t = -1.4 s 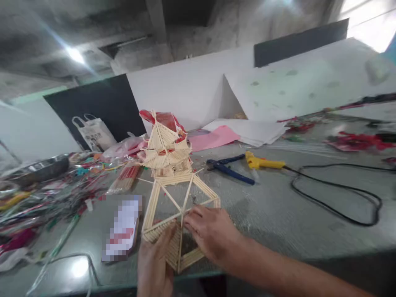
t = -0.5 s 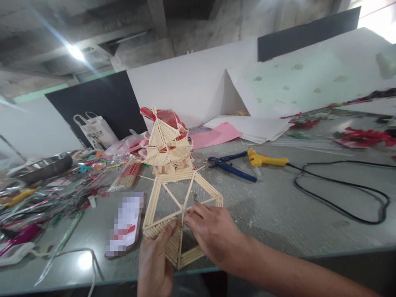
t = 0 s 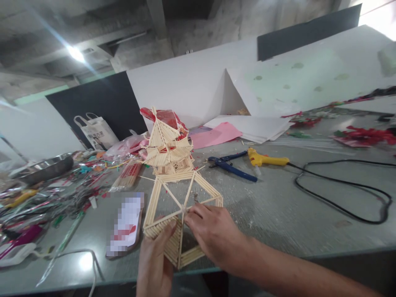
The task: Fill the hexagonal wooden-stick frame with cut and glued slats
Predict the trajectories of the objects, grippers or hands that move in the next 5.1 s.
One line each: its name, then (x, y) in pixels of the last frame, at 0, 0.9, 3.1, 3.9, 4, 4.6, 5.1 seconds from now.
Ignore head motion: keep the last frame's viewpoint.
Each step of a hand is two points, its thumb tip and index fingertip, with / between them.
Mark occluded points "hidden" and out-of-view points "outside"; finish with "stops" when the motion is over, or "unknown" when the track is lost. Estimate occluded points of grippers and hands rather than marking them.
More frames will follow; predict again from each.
hexagonal wooden-stick frame: (183, 214) (185, 215) (196, 218) (200, 219) stops
right hand: (194, 228)/(189, 227) (195, 221)/(190, 223) (191, 213)/(191, 219) (193, 216)/(189, 219) (193, 212)/(189, 217) (207, 191)/(204, 195) (215, 174)/(214, 177)

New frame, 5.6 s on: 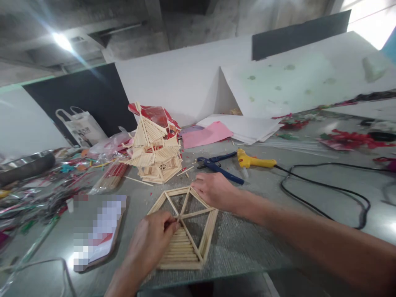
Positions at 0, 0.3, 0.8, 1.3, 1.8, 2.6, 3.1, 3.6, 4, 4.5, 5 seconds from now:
left hand: (175, 223)/(176, 230) (180, 223)/(179, 230) (178, 219)/(179, 222) (171, 170)/(173, 169) (172, 174)/(170, 171) (164, 169)/(165, 174) (166, 171)/(167, 174) (170, 180)/(177, 178) (178, 183)/(183, 183) (180, 184)/(184, 186) (182, 184)/(184, 186)
right hand: (197, 188)/(199, 193) (199, 184)/(201, 188) (201, 178)/(201, 182) (222, 143)/(224, 147) (203, 167)/(202, 169) (185, 178)/(187, 177) (186, 225)/(185, 229) (186, 216)/(190, 218) (182, 225)/(189, 227) (184, 225)/(189, 227) (187, 219)/(190, 222)

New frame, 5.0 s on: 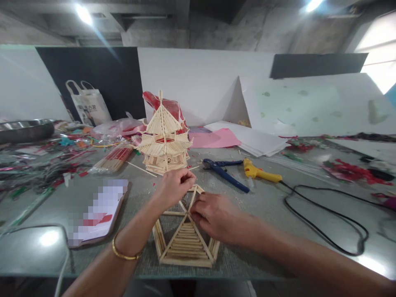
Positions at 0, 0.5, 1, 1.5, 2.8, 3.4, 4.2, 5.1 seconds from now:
left hand: (193, 180)/(194, 183) (194, 180)/(194, 183) (194, 180)/(194, 183) (194, 182)/(195, 184) (189, 169)/(185, 169) (187, 169)/(183, 170) (179, 176)/(181, 175) (189, 171)/(186, 167)
right hand: (194, 215)/(195, 219) (196, 219)/(199, 224) (194, 221)/(198, 225) (194, 221)/(196, 222) (231, 156)/(227, 158) (196, 164)/(196, 159) (197, 164)/(195, 165) (190, 169)/(191, 173)

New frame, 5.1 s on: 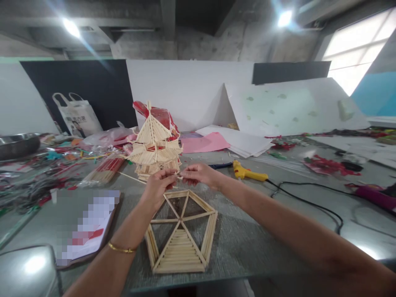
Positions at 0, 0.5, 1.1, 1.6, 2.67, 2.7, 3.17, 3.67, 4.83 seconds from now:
left hand: (179, 177)/(177, 173) (179, 177)/(177, 177) (163, 169)/(162, 168) (183, 174)/(182, 165) (174, 171)/(175, 173) (175, 172)/(175, 173) (178, 174)/(177, 173) (171, 171)/(169, 171) (169, 168)/(169, 172)
right hand: (180, 175)/(182, 179) (184, 179)/(182, 180) (192, 159)/(196, 163) (185, 173)/(189, 175) (188, 173)/(186, 175) (189, 173)/(187, 176) (192, 173)/(190, 176) (209, 159)/(208, 162) (227, 152)/(230, 149)

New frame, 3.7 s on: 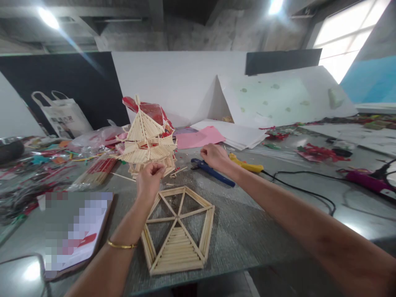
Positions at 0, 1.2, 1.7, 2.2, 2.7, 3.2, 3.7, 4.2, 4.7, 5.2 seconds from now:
blue-handled cutters: (210, 169) (210, 169) (210, 169) (210, 169) (210, 169) (210, 169) (205, 166) (202, 164) (210, 158) (202, 160)
left hand: (165, 169)/(163, 168) (162, 166)/(163, 170) (165, 166)/(165, 170) (164, 166)/(165, 170) (160, 166)/(161, 168) (177, 175)/(174, 169) (171, 172)/(169, 172) (174, 174)/(170, 171) (180, 180)/(177, 178) (181, 182)/(180, 179)
right hand: (204, 154)/(203, 157) (223, 145)/(225, 142) unknown

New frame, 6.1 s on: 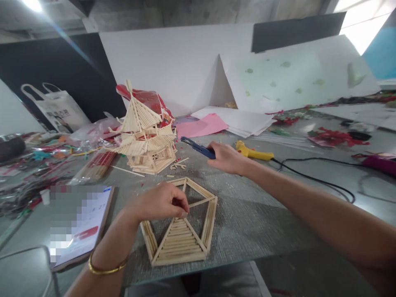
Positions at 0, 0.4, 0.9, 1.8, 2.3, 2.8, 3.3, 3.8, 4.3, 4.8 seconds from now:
blue-handled cutters: (203, 150) (202, 151) (206, 151) (195, 166) (193, 167) (193, 165) (192, 165) (199, 160) (205, 155) (204, 156)
small wooden slat: (184, 216) (184, 216) (183, 183) (169, 161) (168, 161) (170, 161) (169, 162) (172, 165) (184, 212) (183, 216)
left hand: (185, 215)/(189, 217) (185, 216)/(189, 218) (185, 185)/(183, 184) (171, 164)/(169, 164) (172, 162)/(165, 161) (174, 163)/(166, 158) (172, 164)/(166, 158) (172, 168)/(173, 165) (184, 210)/(189, 215) (183, 214)/(188, 219)
right hand: (210, 160)/(208, 154) (209, 161)/(207, 154) (210, 160)/(208, 153) (205, 176)/(201, 173) (199, 173)/(203, 176) (197, 173)/(202, 172) (189, 174)/(204, 174) unknown

